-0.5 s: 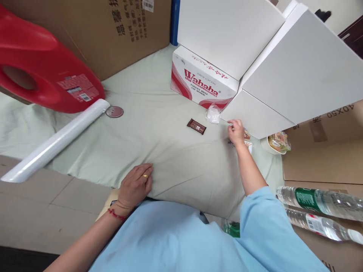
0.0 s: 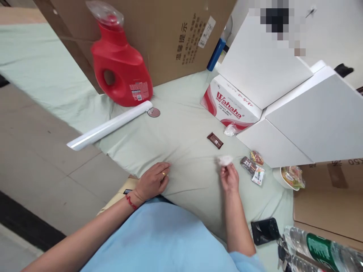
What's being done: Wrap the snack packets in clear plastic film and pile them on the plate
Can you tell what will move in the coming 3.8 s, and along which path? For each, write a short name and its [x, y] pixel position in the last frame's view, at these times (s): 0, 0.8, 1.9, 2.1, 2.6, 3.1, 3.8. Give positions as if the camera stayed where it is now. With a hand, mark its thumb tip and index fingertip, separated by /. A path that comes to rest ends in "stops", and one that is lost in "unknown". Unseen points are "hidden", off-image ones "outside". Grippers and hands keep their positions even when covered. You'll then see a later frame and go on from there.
clear plastic film sheet: [225, 160] [186, 176] [193, 182] [194, 187] [191, 176] [196, 174] [184, 174]
left hand: [167, 175]/[173, 173] [178, 181]/[174, 183] [186, 191]/[188, 168] [184, 178]/[182, 178] [178, 170]/[177, 171] [182, 164]/[178, 171] [172, 148]/[169, 152]
right hand: [227, 162]/[227, 163] [204, 179]/[201, 182] [204, 195]/[203, 193] [209, 189]/[209, 187] [208, 184]/[208, 183] [220, 179]/[218, 174] [222, 181]/[221, 179]

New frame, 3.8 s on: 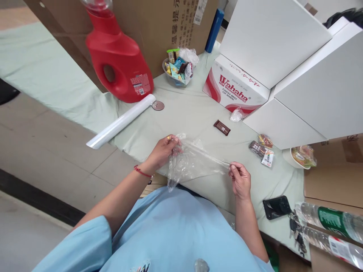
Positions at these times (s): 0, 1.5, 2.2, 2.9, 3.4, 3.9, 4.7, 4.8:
clear plastic film sheet: [196, 162] [203, 154] [200, 157] stops
clear bowl of assorted snacks: [178, 70] [178, 70] [174, 79] [171, 98] stops
white and teal paper cup: hidden hidden [179, 55] [186, 59] [196, 70] [204, 85] [216, 107] [216, 107]
crumpled clear plastic film: [189, 57] [189, 57] [189, 57] [186, 54] [194, 59] [209, 81] [235, 120] [235, 120]
left hand: [182, 138]/[178, 143] [189, 153]/[195, 143] [189, 152]/[193, 142] [188, 150]/[193, 142] stops
right hand: [233, 165]/[231, 164] [220, 151]/[218, 150] [175, 99]/[174, 96] [181, 72]/[181, 71] [198, 80]/[200, 74] unknown

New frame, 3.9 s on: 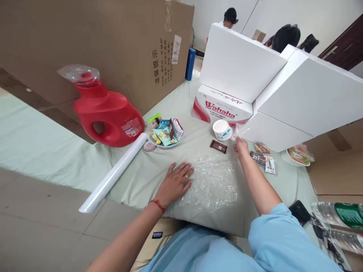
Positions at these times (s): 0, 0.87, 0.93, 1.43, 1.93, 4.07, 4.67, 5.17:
white and teal paper cup: [192, 113] [208, 129] [208, 129] [227, 128] [246, 128] [243, 173] [252, 171] [335, 151]
crumpled clear plastic film: [200, 113] [233, 138] stops

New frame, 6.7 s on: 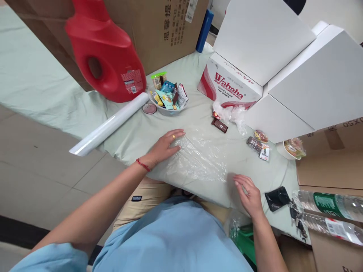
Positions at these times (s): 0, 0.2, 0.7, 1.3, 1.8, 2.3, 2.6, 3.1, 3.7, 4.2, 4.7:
clear plastic film sheet: [200, 155] [194, 150] [194, 154] [193, 157] stops
crumpled clear plastic film: [235, 116] [235, 116] [235, 116] [235, 116] [235, 116] [235, 116] [235, 116] [227, 127] stops
brown chocolate bar packet: [220, 125] [220, 125] [220, 125] [218, 129] [245, 151] [204, 153] [196, 162] [191, 159] stops
red snack packet: [216, 116] [216, 116] [216, 116] [216, 116] [216, 116] [216, 116] [216, 116] [216, 116] [220, 114] [225, 112] [195, 156]
left hand: [181, 146]/[186, 134] [175, 141]/[178, 132] [180, 151]/[184, 142] stops
right hand: [236, 184]/[230, 180] [208, 174]/[203, 166] [192, 177]/[187, 171] [219, 135]/[222, 129] [249, 155]/[244, 157] [206, 161]/[207, 150] [206, 159]/[204, 154] [223, 137]/[220, 134] [213, 114]/[211, 113] [226, 112]/[225, 109] [200, 153]/[196, 150]

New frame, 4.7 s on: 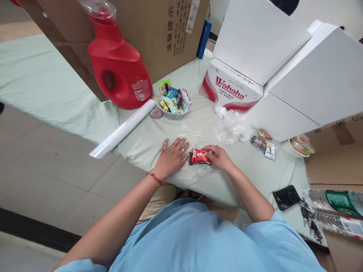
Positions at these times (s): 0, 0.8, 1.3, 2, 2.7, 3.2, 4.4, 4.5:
clear plastic film sheet: [196, 160] [196, 160] [196, 160] [196, 160] [196, 160] [196, 160] [196, 160] [206, 163]
brown chocolate bar packet: [193, 159] [208, 177] [225, 173] [195, 158] [214, 160] stops
red snack packet: [201, 156] [212, 176] [231, 174] [197, 154] [200, 154] [204, 158] stops
left hand: [188, 154]/[191, 144] [190, 160]/[194, 149] [177, 156]/[181, 145] [177, 157]/[181, 146] [176, 156]/[179, 145] [170, 156]/[170, 142] [172, 155]/[175, 147] [173, 158]/[181, 151]
right hand: [205, 153]/[202, 151] [209, 183]/[209, 171] [224, 178]/[225, 168] [200, 161]/[196, 148] [203, 163]/[202, 149] [216, 184]/[210, 183] [212, 191]/[213, 176] [216, 185]/[214, 175]

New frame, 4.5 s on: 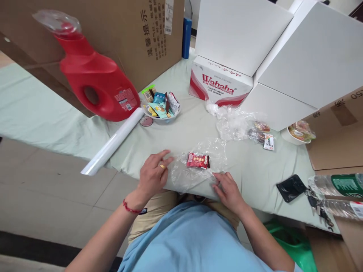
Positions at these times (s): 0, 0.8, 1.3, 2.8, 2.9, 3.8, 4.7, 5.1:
clear plastic film sheet: [199, 165] [196, 164] [196, 159] [198, 152] [198, 152] [201, 158] [216, 160] [207, 159]
left hand: [167, 163]/[174, 156] [172, 146]/[171, 141] [169, 145]/[170, 142] [197, 160]/[202, 153] [196, 160]/[202, 153] unknown
right hand: [214, 185]/[211, 175] [219, 175]/[215, 173] [219, 175]/[214, 174] [200, 142]/[200, 135] [200, 142]/[201, 137] [194, 166]/[190, 167] [218, 161]/[214, 156] [216, 158]/[217, 161]

